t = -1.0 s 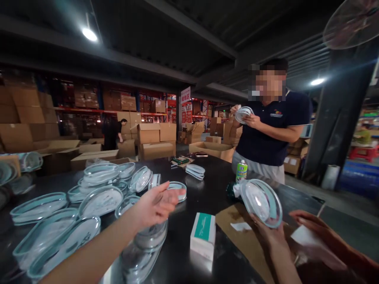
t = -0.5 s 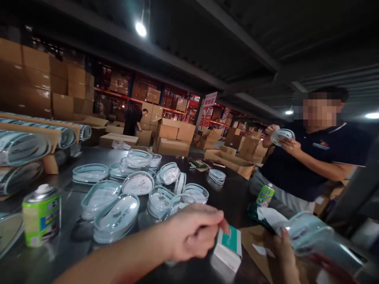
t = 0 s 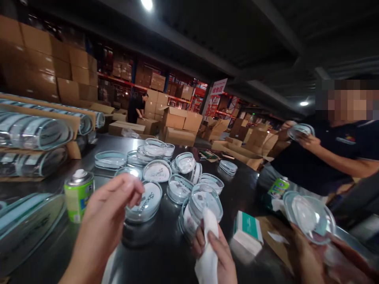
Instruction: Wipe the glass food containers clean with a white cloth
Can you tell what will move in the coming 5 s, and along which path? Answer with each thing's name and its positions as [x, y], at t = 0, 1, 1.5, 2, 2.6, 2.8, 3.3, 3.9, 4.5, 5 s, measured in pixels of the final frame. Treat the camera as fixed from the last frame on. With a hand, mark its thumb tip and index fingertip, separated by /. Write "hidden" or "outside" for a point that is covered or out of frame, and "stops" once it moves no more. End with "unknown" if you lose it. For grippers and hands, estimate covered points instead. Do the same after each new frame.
white cloth: hidden [186, 201] [174, 197] [157, 194] [180, 195] [179, 198] [180, 201] [187, 193] [177, 186] [177, 188]
left hand: [136, 180]/[141, 191] [172, 175]/[171, 184] [156, 164]/[155, 176] [160, 166]/[159, 173] [184, 189]/[177, 183] [179, 183]/[173, 187] [154, 163]/[149, 162] [161, 177]/[160, 162] [145, 158]/[144, 172] [142, 158]/[140, 173]

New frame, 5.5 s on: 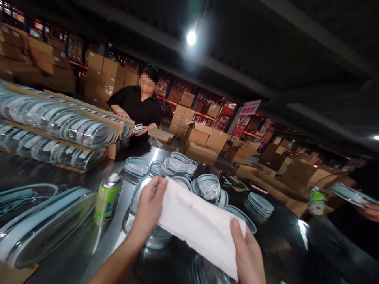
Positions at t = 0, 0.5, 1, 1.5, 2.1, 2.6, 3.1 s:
white cloth: [200, 225] [197, 219] [198, 209] [224, 222] [209, 232] [221, 238] [206, 219]
left hand: [168, 177]/[164, 191] [170, 179]/[166, 193] [212, 232]/[218, 225] [212, 239]/[221, 235] [207, 224]/[199, 218] [198, 204]/[199, 228] [199, 204]/[204, 210]
right hand: [229, 217]/[225, 213] [218, 216]/[212, 213] [214, 222]/[208, 220] [230, 216]/[222, 215] [221, 223]/[215, 219] [233, 241]/[230, 237] [239, 222]/[236, 213]

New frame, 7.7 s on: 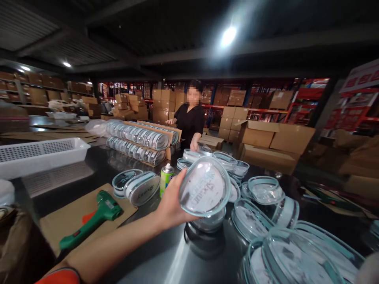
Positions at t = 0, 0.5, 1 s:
clear oval container with teal rim: [205, 187] [211, 195] [216, 204]
left hand: [201, 214]/[183, 168] [205, 225]/[192, 174] [211, 237]/[199, 183]

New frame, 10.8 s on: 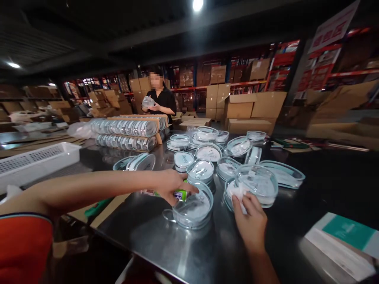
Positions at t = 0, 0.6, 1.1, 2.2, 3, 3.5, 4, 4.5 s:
white cloth: [238, 195] [239, 194] [239, 195] [237, 194] [225, 197] [224, 194] [207, 192] [199, 195]
green spray can: [169, 192] [179, 197] [177, 195] [163, 163] stops
left hand: [175, 205]/[197, 192] [183, 212]/[205, 201] [186, 211]/[201, 201] [167, 151]/[164, 145] [189, 232]/[177, 182] [183, 225]/[178, 183] stops
right hand: [234, 197]/[234, 199] [237, 197]/[234, 197] [235, 196]/[236, 195] [234, 198]/[232, 200] [222, 199]/[222, 203] [220, 199]/[220, 203] [208, 197]/[204, 202] [201, 206]/[196, 211]

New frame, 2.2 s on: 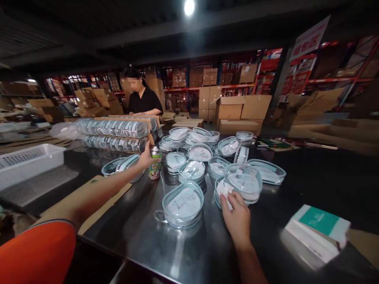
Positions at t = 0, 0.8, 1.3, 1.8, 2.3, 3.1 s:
white cloth: [225, 191] [214, 194] [214, 191] [197, 190] [190, 194] [183, 199]
left hand: [158, 151]/[155, 145] [179, 231]/[168, 182] [174, 224]/[169, 183] [177, 223]/[169, 182] stops
right hand: [222, 195]/[221, 196] [212, 196]/[212, 200] [209, 197]/[210, 200] [198, 196]/[195, 200] [191, 204]/[187, 209] [190, 207]/[185, 210]

